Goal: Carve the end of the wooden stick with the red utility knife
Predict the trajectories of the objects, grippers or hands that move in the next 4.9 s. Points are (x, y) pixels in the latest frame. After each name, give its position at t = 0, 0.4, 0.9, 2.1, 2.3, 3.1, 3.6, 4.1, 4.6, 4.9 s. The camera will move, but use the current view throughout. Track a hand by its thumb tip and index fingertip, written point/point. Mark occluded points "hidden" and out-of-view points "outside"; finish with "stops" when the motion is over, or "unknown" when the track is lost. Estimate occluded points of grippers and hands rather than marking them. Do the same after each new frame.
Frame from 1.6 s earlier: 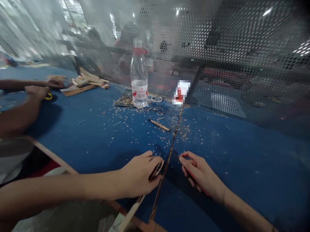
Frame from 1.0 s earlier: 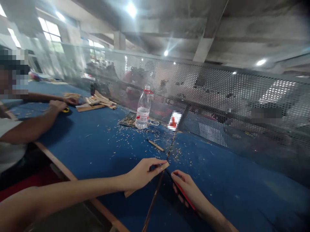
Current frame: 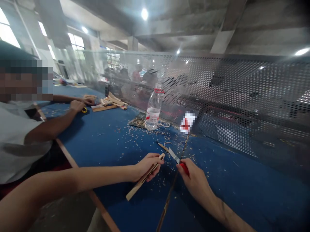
flat wooden stick: (145, 177) (147, 180) (147, 183) (146, 186) (146, 187) (144, 189) (146, 184) (153, 186) stops
red utility knife: (182, 165) (183, 174) (177, 177) (181, 171) (184, 172) (177, 181) (179, 171) (185, 173) (183, 178) (182, 176)
left hand: (166, 161)/(161, 161) (173, 172)/(167, 170) (173, 177)/(164, 174) (166, 174)/(161, 169) (167, 176)/(162, 171) (164, 180)/(161, 178) (166, 177)/(162, 173) (177, 173)/(169, 175) (172, 175)/(163, 180) (172, 173)/(164, 178)
right hand: (178, 164)/(178, 165) (176, 169)/(180, 176) (171, 173)/(175, 182) (175, 166)/(179, 174) (178, 166)/(181, 175) (169, 175)/(174, 184) (175, 166)/(180, 174) (180, 168)/(181, 177) (177, 173)/(180, 180) (176, 171)/(180, 177)

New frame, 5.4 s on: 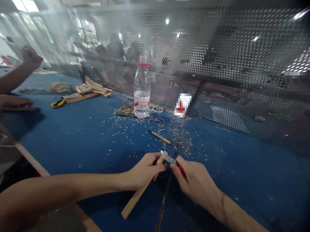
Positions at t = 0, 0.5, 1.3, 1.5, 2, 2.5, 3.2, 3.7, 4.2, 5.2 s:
flat wooden stick: (145, 185) (145, 185) (144, 184) (143, 185) (143, 185) (143, 186) (142, 189) (144, 194) (145, 191) (150, 188)
red utility knife: (180, 168) (179, 168) (179, 164) (195, 153) (180, 170) (178, 167) (181, 171) (180, 170) (181, 163) (185, 160)
left hand: (167, 166)/(164, 168) (168, 168)/(167, 169) (169, 166)/(161, 169) (169, 166)/(160, 168) (171, 166)/(167, 170) (170, 164)/(164, 169) (171, 165)/(162, 175) (170, 168)/(162, 175) (172, 168)/(161, 173) (169, 154)/(166, 165)
right hand: (174, 161)/(178, 170) (171, 163)/(176, 172) (175, 158)/(180, 163) (187, 148)/(190, 156) (172, 164)/(177, 173) (170, 163)/(175, 166) (174, 166)/(179, 176) (172, 166)/(176, 175) (174, 159)/(179, 165) (180, 153)/(182, 158)

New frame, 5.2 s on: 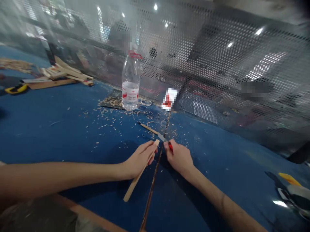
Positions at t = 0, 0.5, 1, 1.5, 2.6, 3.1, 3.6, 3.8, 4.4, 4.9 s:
flat wooden stick: (142, 170) (137, 169) (138, 167) (138, 169) (137, 172) (136, 174) (138, 147) (139, 134) (145, 147) (143, 147)
red utility knife: (170, 146) (165, 155) (167, 154) (168, 154) (168, 155) (181, 141) (181, 140) (181, 145) (179, 140) (179, 140)
slim wooden pen-like tool: (149, 129) (149, 129) (149, 129) (149, 129) (149, 129) (149, 129) (149, 129) (149, 129) (160, 129) (183, 144)
left hand: (158, 141)/(155, 151) (159, 143)/(154, 154) (160, 141)/(156, 152) (159, 141)/(155, 153) (157, 144)/(154, 154) (158, 146)/(150, 158) unknown
right hand: (166, 142)/(168, 146) (158, 151)/(161, 160) (159, 150)/(164, 159) (160, 149)/(166, 158) (160, 149)/(165, 158) (173, 140)/(176, 146) (174, 137)/(174, 135) (165, 138)/(164, 133) (160, 131)/(160, 131) (181, 137)/(183, 144)

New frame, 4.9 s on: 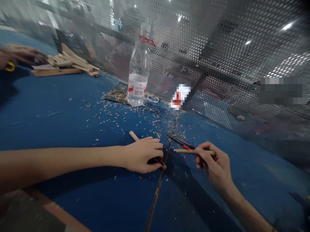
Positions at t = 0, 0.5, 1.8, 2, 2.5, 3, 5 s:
flat wooden stick: (147, 150) (149, 148) (130, 188) (134, 185) (153, 198) (170, 210) (150, 182)
slim wooden pen-like tool: (194, 151) (187, 166) (186, 154) (186, 154) (181, 158) (183, 157) (177, 167)
left hand: (160, 165)/(158, 163) (162, 159)/(166, 160) (156, 163)/(145, 167) (143, 164)/(151, 173) unknown
right hand: (196, 145)/(196, 153) (188, 158)/(191, 164) (188, 151)/(185, 151) (189, 150)/(185, 150) (185, 157)/(180, 154) (185, 158)/(179, 153) (180, 157)/(173, 168)

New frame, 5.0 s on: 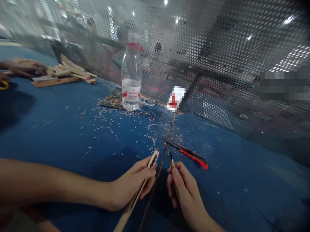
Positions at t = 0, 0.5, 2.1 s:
slim wooden pen-like tool: (174, 173) (170, 181) (175, 191)
left hand: (161, 170)/(156, 173) (165, 170)/(157, 179) (168, 178)/(160, 187)
right hand: (172, 165)/(167, 176) (163, 179)/(163, 194) (165, 173)/(165, 191)

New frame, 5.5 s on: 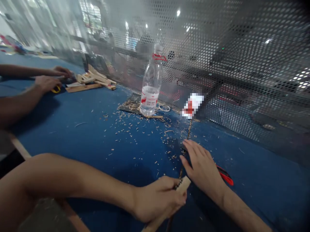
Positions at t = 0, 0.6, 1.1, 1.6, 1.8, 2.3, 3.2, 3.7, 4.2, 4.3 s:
flat wooden stick: (175, 214) (160, 194) (159, 198) (161, 195) (160, 198) (155, 206) (157, 202) (157, 204) (160, 209) (160, 203)
red utility knife: (220, 173) (207, 172) (194, 180) (194, 180) (194, 180) (192, 175) (193, 181) (195, 181) (200, 165) (206, 165)
right hand: (182, 156)/(178, 143) (198, 167)/(196, 166) (183, 175)/(186, 185) unknown

